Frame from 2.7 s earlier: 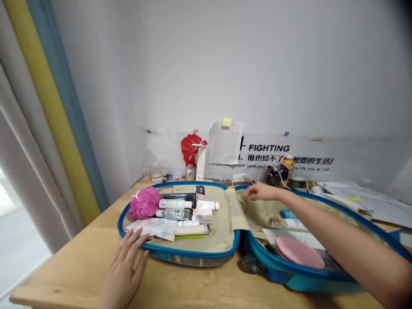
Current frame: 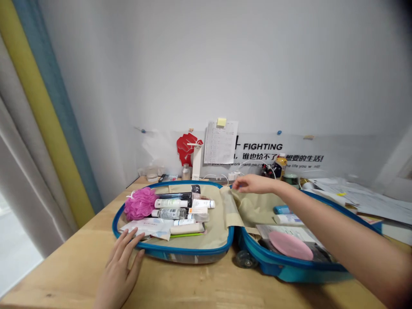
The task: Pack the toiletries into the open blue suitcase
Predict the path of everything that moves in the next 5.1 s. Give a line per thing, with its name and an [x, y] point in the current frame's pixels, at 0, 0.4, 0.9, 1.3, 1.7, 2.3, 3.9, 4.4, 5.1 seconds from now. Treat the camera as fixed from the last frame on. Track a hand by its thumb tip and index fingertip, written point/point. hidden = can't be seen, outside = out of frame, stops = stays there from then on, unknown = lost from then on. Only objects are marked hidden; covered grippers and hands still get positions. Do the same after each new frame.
pink oval sponge: [290, 245] [290, 245] [293, 242] [229, 195] [157, 221] [146, 223] [149, 220] stops
long white carton: [286, 233] [286, 233] [286, 233] [286, 233] [286, 233] [286, 233] [261, 193] [174, 184] [172, 190]
left hand: [141, 251]/[142, 234] [140, 250]/[143, 234] [140, 250]/[143, 234] [140, 251]/[142, 234] [139, 254]/[132, 231] [143, 253]/[142, 230] stops
right hand: [236, 193]/[233, 191] [295, 244]/[277, 227] [299, 237]/[295, 234] [231, 187]/[229, 186] [164, 215]/[165, 211] [152, 235]/[152, 231] [258, 198]/[245, 186] [176, 186]/[177, 180] [195, 185]/[192, 182]

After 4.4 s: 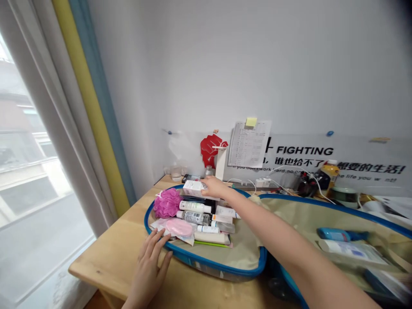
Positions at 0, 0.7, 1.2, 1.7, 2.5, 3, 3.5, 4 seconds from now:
black cylindrical bottle: [352, 299] [352, 299] [354, 277] [355, 260] [212, 248] stops
small blue bottle: [341, 235] [341, 235] [341, 235] [341, 235] [341, 235] [341, 235] [334, 236] [289, 194]
left hand: [167, 251]/[168, 235] [167, 250]/[168, 235] [167, 251]/[168, 235] [167, 251]/[168, 235] [197, 250]/[201, 230] [206, 255]/[210, 237] [202, 256]/[210, 239] [202, 256]/[209, 239]
right hand: [200, 191]/[200, 184] [220, 193]/[217, 188] unknown

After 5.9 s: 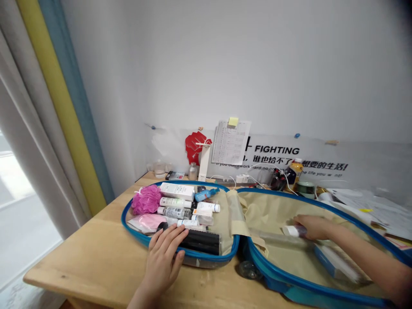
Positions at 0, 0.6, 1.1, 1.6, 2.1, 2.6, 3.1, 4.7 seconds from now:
white tube with blue label: [262, 221] [196, 204] [178, 217] stops
box of cotton swabs: [344, 264] [344, 264] [344, 264] [351, 264] [285, 218] [187, 197] [169, 197] [120, 190]
white and blue box: [330, 262] [330, 262] [330, 262] [330, 262] [330, 262] [330, 262] [330, 262] [307, 228]

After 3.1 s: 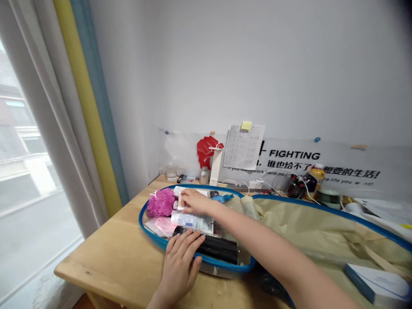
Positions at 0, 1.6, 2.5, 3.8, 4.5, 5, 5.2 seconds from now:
box of cotton swabs: [185, 201] [137, 193] stops
white and blue box: [379, 285] [340, 243] [219, 214] [196, 209] [196, 209] [163, 204] [164, 201]
open blue suitcase: [261, 240] [261, 240] [261, 240] [225, 232] [187, 222] stops
left hand: [196, 254]/[204, 237] [195, 253]/[203, 237] [195, 253]/[204, 236] [165, 247]/[175, 243] [127, 227]/[131, 221] [164, 199]/[154, 195] [173, 201]/[159, 195]
right hand: [179, 210]/[178, 202] [323, 233]/[313, 225] [212, 207]/[217, 200] [284, 295]/[282, 287] [231, 290]/[226, 267] [320, 272]/[305, 246] [321, 273]/[305, 247]

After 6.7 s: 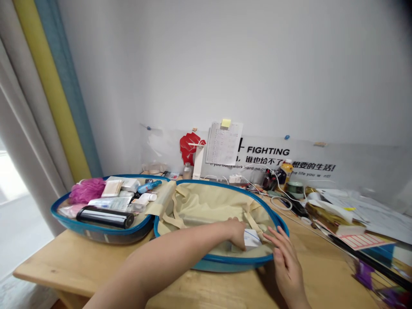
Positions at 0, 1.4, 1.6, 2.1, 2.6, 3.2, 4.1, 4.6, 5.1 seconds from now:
long white carton: [124, 184] [124, 184] [124, 184] [124, 184] [124, 184] [125, 181] [213, 213] [206, 227] [205, 229]
box of cotton swabs: [112, 188] [144, 164] [213, 200] [250, 234] [247, 232] stops
white and blue box: [248, 239] [240, 241] stops
left hand: [243, 252]/[246, 230] [151, 173]/[139, 158] [210, 215]/[218, 187] [245, 251]/[249, 224] [236, 215]/[235, 201] [121, 184]/[130, 181] [216, 220]/[221, 202] [208, 237]/[212, 219] [207, 213]/[208, 203]

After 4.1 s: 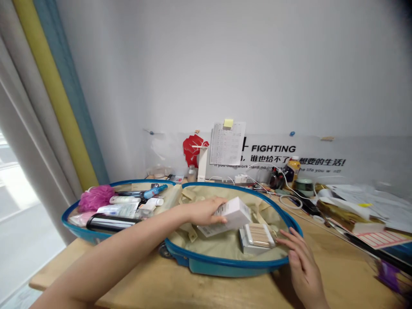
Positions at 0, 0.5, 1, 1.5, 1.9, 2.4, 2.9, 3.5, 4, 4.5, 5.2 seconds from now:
long white carton: [223, 217] [216, 231] stops
black cylindrical bottle: [113, 224] [113, 224] [113, 224] [118, 224] [126, 211] [218, 231] [218, 249] stops
white tube with blue label: [119, 210] [119, 210] [119, 210] [119, 210] [119, 210] [119, 210] [119, 210] [119, 210] [122, 210] [126, 202] [236, 211]
left hand: [226, 223]/[229, 204] [218, 241]/[221, 222] [216, 216]/[216, 205] [122, 232]/[136, 216] [135, 211]/[140, 201] [229, 239]/[228, 220] [228, 263]/[222, 243] [204, 237]/[209, 234] [110, 217]/[121, 204] [118, 207]/[123, 198] [232, 214]/[230, 208]

